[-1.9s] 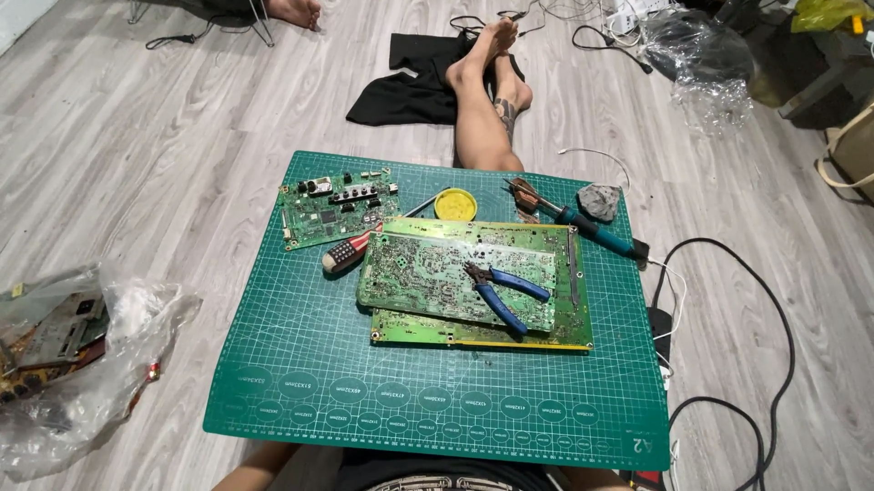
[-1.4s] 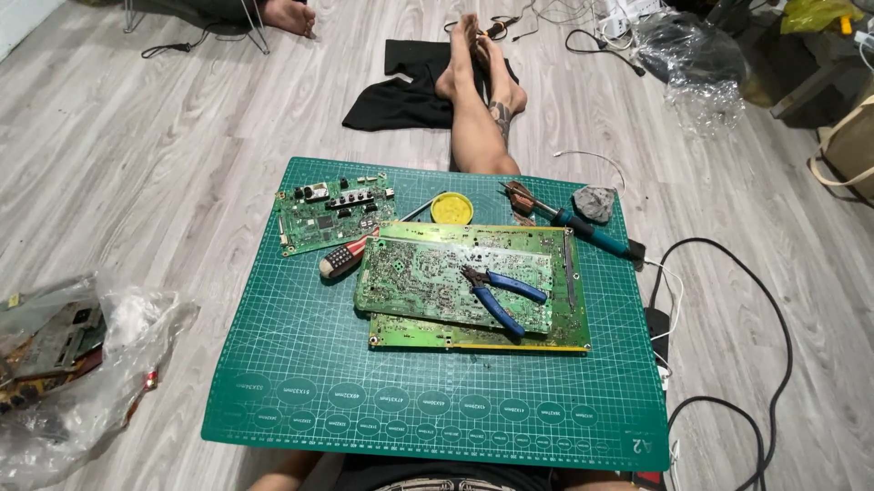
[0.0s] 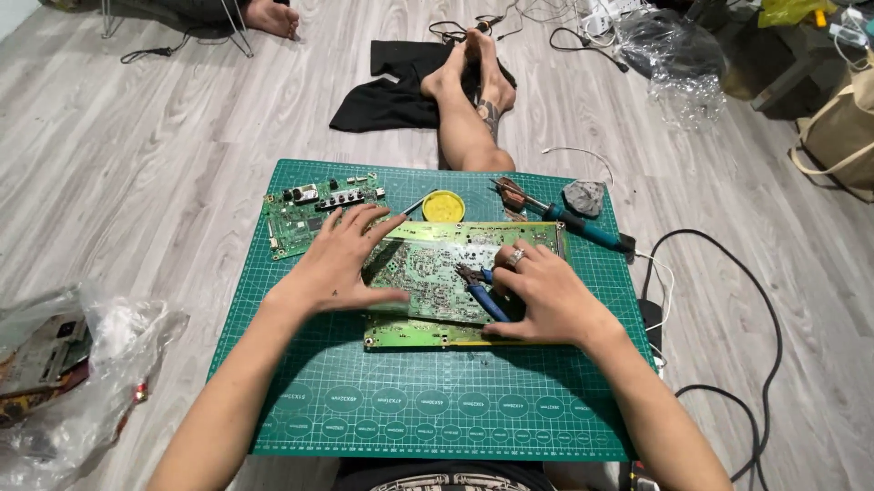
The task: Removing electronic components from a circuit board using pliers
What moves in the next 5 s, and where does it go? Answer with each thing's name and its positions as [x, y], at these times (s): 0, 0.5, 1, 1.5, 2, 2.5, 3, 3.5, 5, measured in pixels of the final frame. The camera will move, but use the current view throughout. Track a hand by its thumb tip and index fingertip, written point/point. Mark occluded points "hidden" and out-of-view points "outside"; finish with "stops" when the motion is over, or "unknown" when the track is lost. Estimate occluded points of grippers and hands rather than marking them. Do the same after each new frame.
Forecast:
blue-handled cutting pliers: [482, 288] [486, 291] [508, 269] [504, 277] [502, 273] [501, 263] [532, 237] [520, 246] [537, 269]
left hand: [419, 301]/[403, 216] [388, 327]/[399, 220] [397, 327]/[403, 227] [404, 310]/[398, 239] [339, 235]/[368, 211] [325, 210]/[344, 197] [354, 234]/[352, 227] [411, 310]/[410, 244] [408, 334]/[417, 234]
right hand: [484, 325]/[509, 294] [502, 322]/[510, 291] [524, 300]/[502, 242] [518, 302]/[513, 284] [502, 290]/[520, 284] [499, 281]/[509, 273] [529, 251]/[537, 244] [512, 262]/[522, 250] [523, 270]/[530, 244]

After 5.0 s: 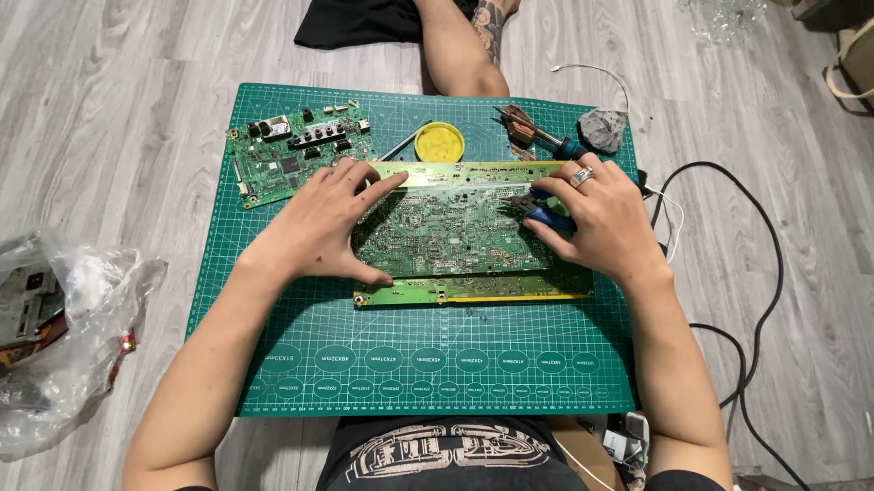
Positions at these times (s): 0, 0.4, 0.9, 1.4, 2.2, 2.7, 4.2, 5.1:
blue-handled cutting pliers: [541, 210] [537, 219] [535, 219] [533, 221] [533, 234] [538, 227] [554, 228] [547, 228]
right hand: [528, 214]/[537, 183] [524, 223]/[531, 198] [523, 221]/[530, 195] [520, 221]/[525, 195] [515, 238]/[523, 212] [523, 230]/[531, 201] [544, 230]/[552, 203] [538, 233]/[547, 215]

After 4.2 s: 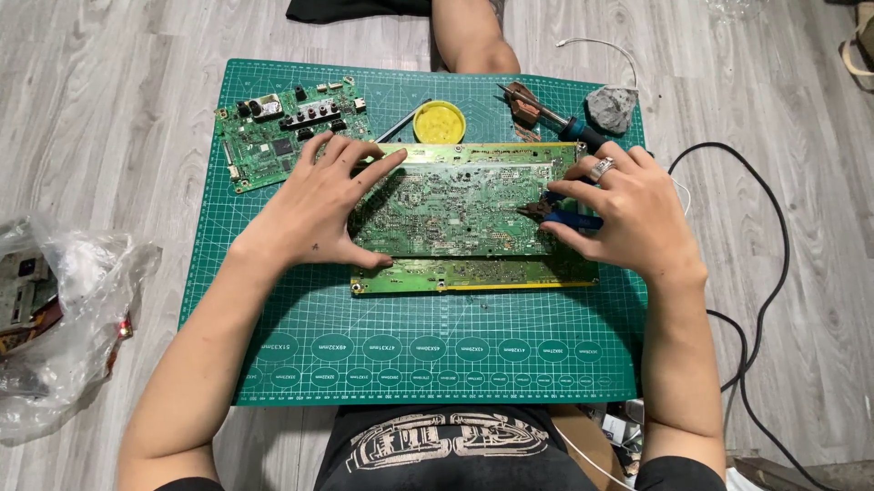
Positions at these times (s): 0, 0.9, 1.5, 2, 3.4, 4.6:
right hand: [547, 216]/[556, 188] [541, 219]/[550, 201] [539, 217]/[547, 197] [543, 217]/[546, 197] [536, 215]/[542, 192] [546, 222]/[545, 208]

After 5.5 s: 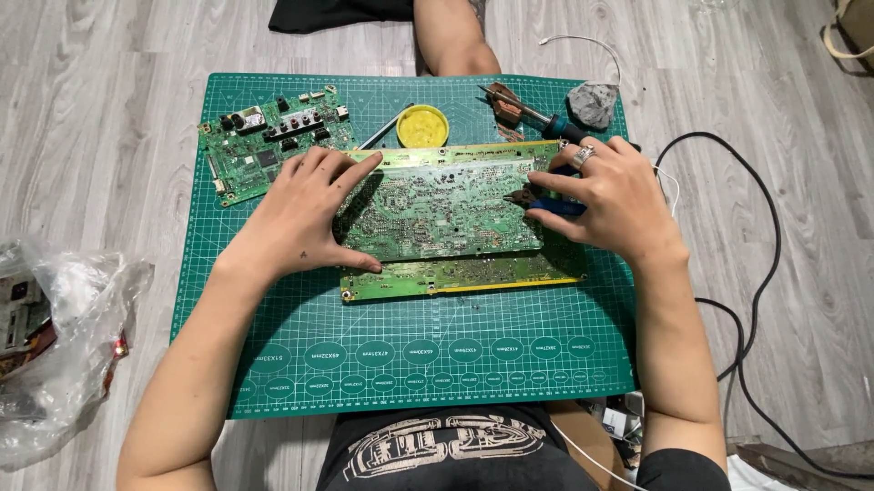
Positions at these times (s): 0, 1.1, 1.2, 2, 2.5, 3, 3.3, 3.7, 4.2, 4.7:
blue-handled cutting pliers: [545, 202] [554, 205] [553, 206] [566, 200] [561, 201] [548, 204] [543, 213] [540, 212] [545, 201] [551, 197]
left hand: [384, 271]/[377, 156] [388, 272]/[377, 162] [389, 272]/[377, 160] [384, 268]/[366, 135] [383, 268]/[369, 140] [383, 264]/[382, 141] [382, 264]/[380, 145] [382, 262]/[380, 144] [382, 265]/[382, 148] [384, 265]/[374, 149]
right hand: [531, 203]/[534, 181] [538, 211]/[544, 184] [538, 210]/[545, 186] [552, 204]/[558, 180] [549, 203]/[554, 179] [539, 205]/[548, 171] [536, 215]/[552, 181] [540, 219]/[550, 171] [563, 190]/[542, 166] [559, 204]/[541, 178]

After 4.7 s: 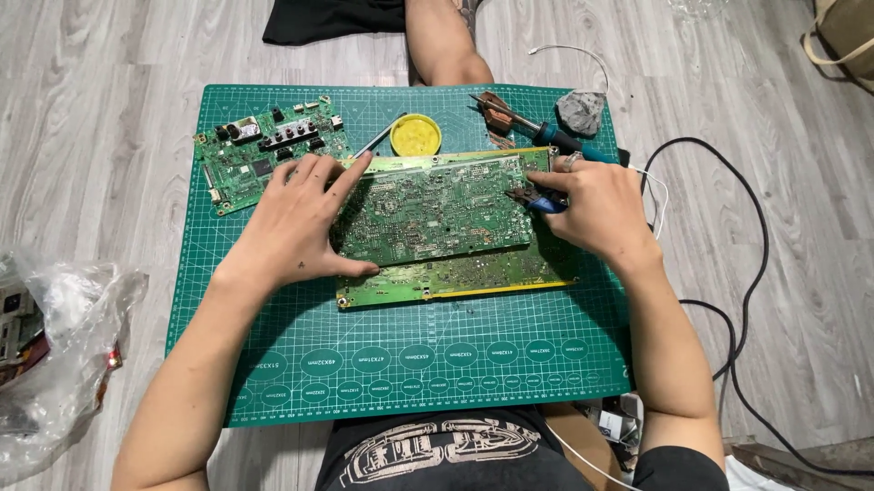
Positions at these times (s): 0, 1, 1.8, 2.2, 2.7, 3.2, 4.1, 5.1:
blue-handled cutting pliers: [541, 200] [541, 203] [539, 204] [540, 202] [535, 207] [546, 200] [539, 204] [475, 247]
left hand: [377, 269]/[366, 155] [381, 274]/[365, 154] [381, 273]/[368, 155] [383, 273]/[368, 155] [383, 276]/[369, 156] [383, 275]/[367, 156] [384, 276]/[367, 158] [440, 259]/[431, 197]
right hand: [549, 206]/[532, 182] [551, 204]/[536, 173] [549, 213]/[542, 188] [545, 210]/[539, 183] [545, 210]/[540, 185] [554, 205]/[546, 176] [547, 209]/[537, 187] [483, 233]/[455, 204]

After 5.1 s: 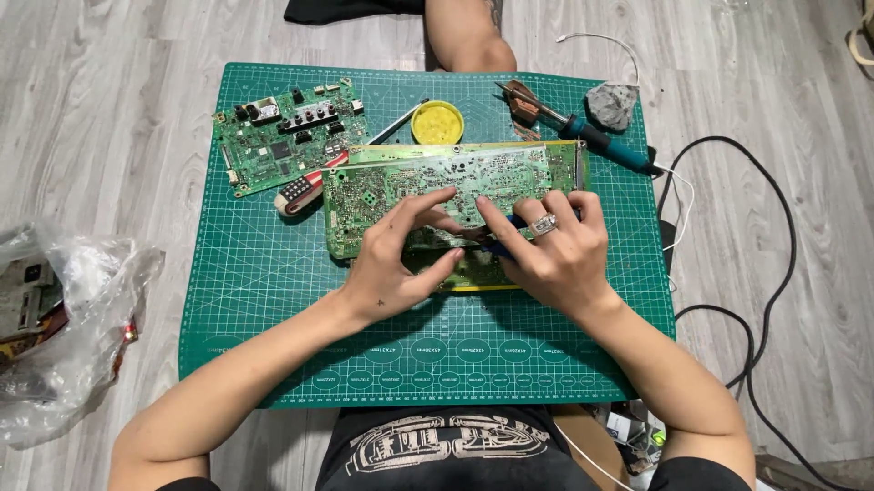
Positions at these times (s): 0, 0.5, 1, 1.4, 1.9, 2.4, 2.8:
blue-handled cutting pliers: [496, 241] [488, 242] [581, 166] [567, 180] [572, 191] [571, 191] [565, 187]
left hand: [460, 252]/[454, 189] [448, 245]/[435, 188] [449, 248]/[468, 230] [433, 217]/[439, 182] [375, 166]/[373, 168] [336, 175]/[366, 125] [406, 204]/[386, 124]
right hand: [504, 228]/[478, 197] [504, 222]/[468, 206] [570, 166]/[595, 136] [560, 187]/[575, 159] [561, 199]/[578, 173] [555, 197]/[578, 175] [550, 193]/[570, 171]

